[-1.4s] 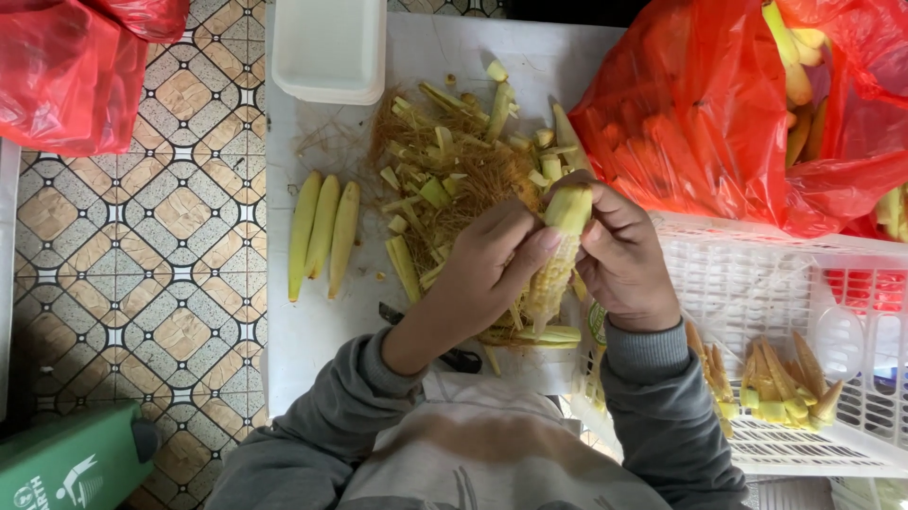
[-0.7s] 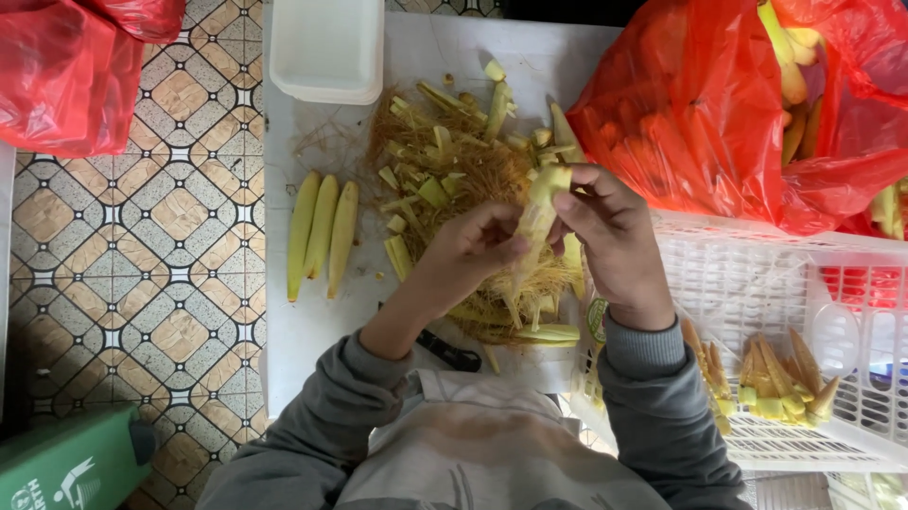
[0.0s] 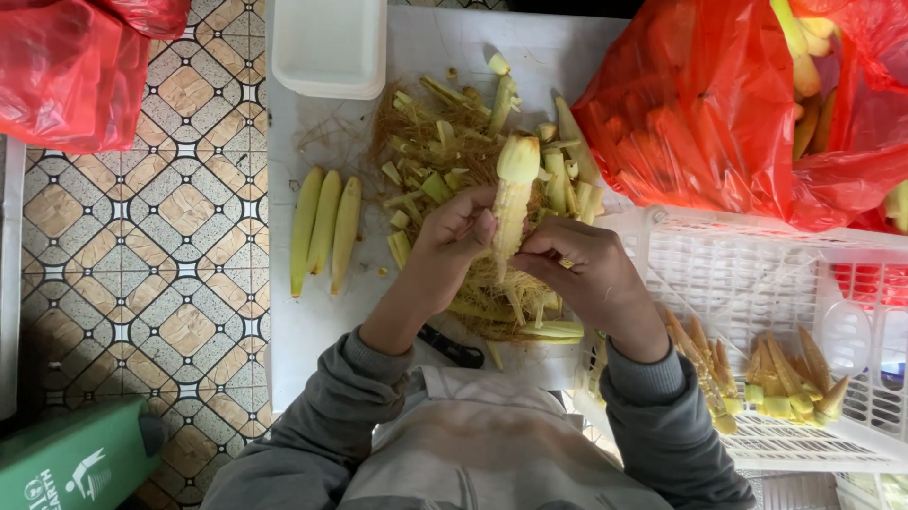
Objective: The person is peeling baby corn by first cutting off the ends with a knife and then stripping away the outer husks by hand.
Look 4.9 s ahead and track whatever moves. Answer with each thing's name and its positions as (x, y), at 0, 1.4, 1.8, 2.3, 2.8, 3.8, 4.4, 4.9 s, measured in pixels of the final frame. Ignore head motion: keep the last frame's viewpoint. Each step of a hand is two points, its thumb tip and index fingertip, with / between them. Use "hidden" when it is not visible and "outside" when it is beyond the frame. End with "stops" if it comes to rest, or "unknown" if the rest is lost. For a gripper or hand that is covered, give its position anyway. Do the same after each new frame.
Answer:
peeled baby corn with green stem end: (512, 203) (549, 213) (610, 194) (613, 195) (563, 191) (537, 200) (560, 215) (558, 210)
left hand: (497, 211)/(518, 190) (534, 246)/(540, 225) (476, 209)/(488, 175) (489, 178)/(523, 152) (533, 228)/(550, 190) (525, 245)/(512, 203) (536, 231)/(538, 225) (529, 249)/(507, 181)
right hand: (517, 258)/(522, 261) (549, 209)/(565, 142) (661, 162)/(663, 117) (655, 170)/(675, 122) (580, 214)/(588, 187) (584, 187)/(619, 143) (577, 221)/(589, 177) (590, 203)/(613, 146)

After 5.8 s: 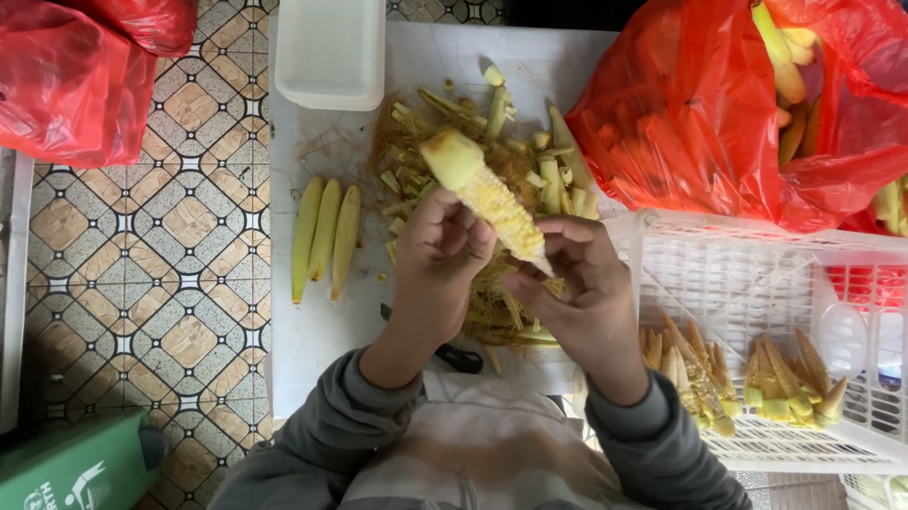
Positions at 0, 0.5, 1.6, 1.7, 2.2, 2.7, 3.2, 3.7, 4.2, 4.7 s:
peeled baby corn with green stem end: (487, 198) (488, 199) (542, 250) (528, 249) (295, 297) (319, 424) (288, 433) (242, 384) (264, 348) (261, 333)
black utility knife: (437, 347) (437, 347) (437, 347) (437, 347) (425, 347) (421, 326) (506, 304) (577, 347) (435, 352) (405, 322)
left hand: (494, 217)/(496, 185) (481, 231)/(473, 228) (502, 271)/(540, 235) (499, 252)/(527, 240) (265, 298)/(287, 290) (289, 433)/(316, 411) (255, 433)/(286, 412) (215, 375)/(242, 376) (243, 332)/(264, 340) (240, 316)/(263, 322)
right hand: (507, 278)/(539, 223) (548, 272)/(587, 255) (591, 226)/(585, 191) (666, 189)/(634, 175) (418, 349)/(430, 329) (432, 331)/(430, 304) (514, 247)/(496, 282) (562, 282)/(572, 322) (414, 321)/(402, 324) (390, 292)/(381, 275)

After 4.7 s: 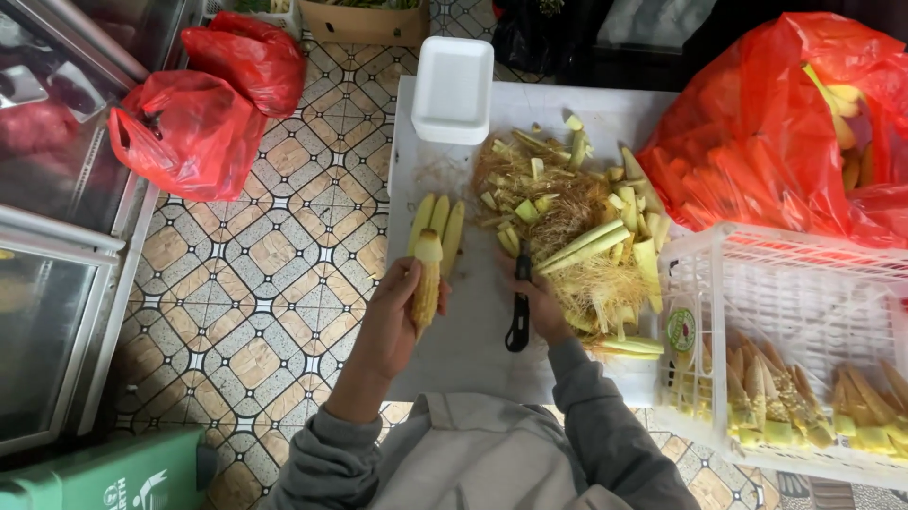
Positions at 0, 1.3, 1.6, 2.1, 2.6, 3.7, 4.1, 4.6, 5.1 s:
peeled baby corn with green stem end: (426, 279) (456, 322) (454, 322) (468, 316) (448, 319) (453, 312) stops
black utility knife: (521, 297) (509, 331) (500, 328) (534, 314) (500, 320) (489, 316) stops
left hand: (414, 262)/(426, 272) (478, 319)/(477, 310) (480, 317)/(482, 313) (462, 315)/(475, 295) (477, 308)/(478, 305) stops
right hand: (505, 276)/(495, 263) (514, 345)/(509, 327) (505, 342)/(501, 327) (539, 334)/(535, 318) (504, 339)/(503, 332) (494, 335)/(496, 332) (495, 334)/(495, 330) (493, 337)/(498, 341) (493, 336)/(495, 341)

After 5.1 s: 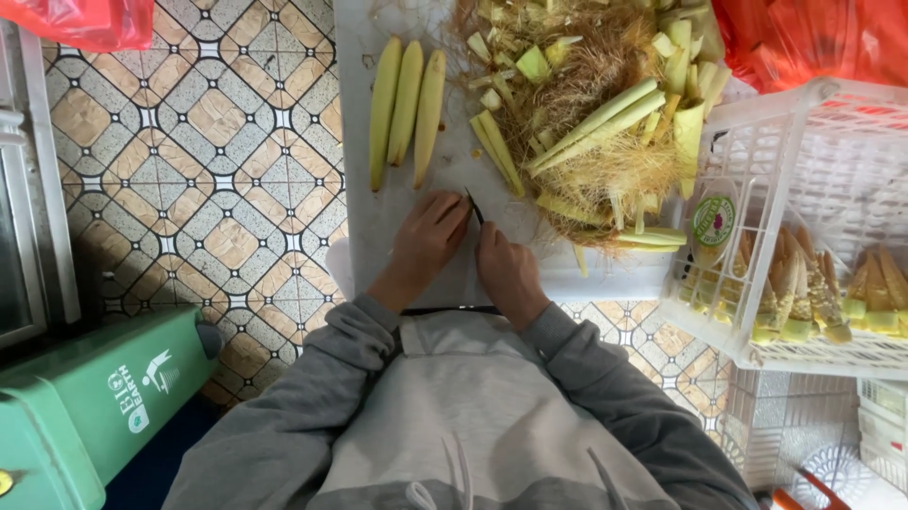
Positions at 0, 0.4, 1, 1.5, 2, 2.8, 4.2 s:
black utility knife: (482, 222) (483, 221) (483, 220) (490, 226) (502, 222) (489, 237) (529, 225)
left hand: (469, 207)/(472, 204) (467, 207)/(471, 203) (470, 206)/(470, 205) (466, 207)/(465, 201) (459, 208)/(465, 194) (463, 217)/(464, 215) (449, 193)/(450, 171)
right hand: (486, 238)/(489, 244) (490, 240)/(491, 243) (489, 235)/(491, 241) (494, 240)/(498, 246) (486, 218)/(496, 220) (487, 247)/(493, 248) (492, 216)/(508, 231)

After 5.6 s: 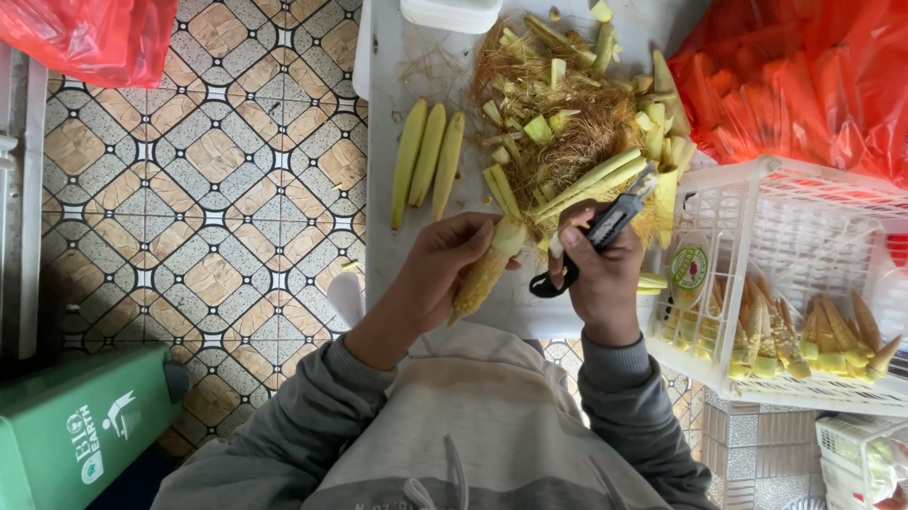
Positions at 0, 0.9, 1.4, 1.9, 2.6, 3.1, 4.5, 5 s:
peeled baby corn with green stem end: (487, 269) (488, 285) (480, 291) (505, 263) (597, 255) (835, 284) (825, 313) (797, 318)
black utility knife: (599, 231) (604, 252) (627, 202) (637, 157) (601, 267) (842, 330) (847, 343) (837, 330)
left hand: (497, 225)/(512, 221) (509, 245)/(522, 239) (516, 274)/(524, 247) (518, 228)/(545, 200) (585, 287)/(605, 233) (787, 306)/(863, 254) (806, 290)/(797, 285) (790, 300)/(775, 291)
right hand: (568, 229)/(570, 227) (541, 275)/(555, 266) (581, 203)/(581, 211) (625, 164)/(628, 152) (577, 253)/(564, 255) (792, 311)/(809, 287) (830, 338)/(816, 342) (818, 325)/(806, 346)

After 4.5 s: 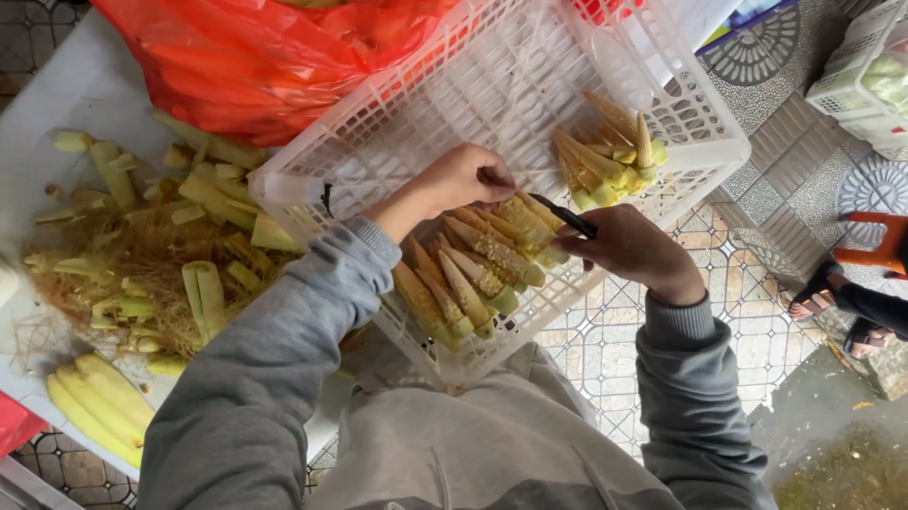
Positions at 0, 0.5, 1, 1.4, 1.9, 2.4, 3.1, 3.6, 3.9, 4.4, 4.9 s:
peeled baby corn with green stem end: (532, 218) (529, 228) (503, 240) stops
black utility knife: (579, 224) (567, 213) (577, 199) (497, 227) (294, 326) (175, 471) (136, 487) (104, 426) outside (88, 455) outside
unpeeled baby corn in green husk: (89, 422) (89, 422) (89, 422) (89, 422) (89, 422) (34, 391) outside outside outside outside (65, 466)
left hand: (516, 192)/(513, 187) (526, 200)/(513, 197) (503, 181)/(506, 180) (394, 272)/(410, 252) (132, 412)/(142, 400) (13, 403)/outside outside outside outside outside outside
right hand: (553, 240)/(559, 241) (540, 230)/(559, 246) (545, 205)/(555, 221) (467, 203)/(441, 195) (253, 318)/(265, 317) (108, 486)/(143, 483) (98, 477)/(129, 509) (81, 412)/(96, 441) outside (86, 475)/(64, 437) outside

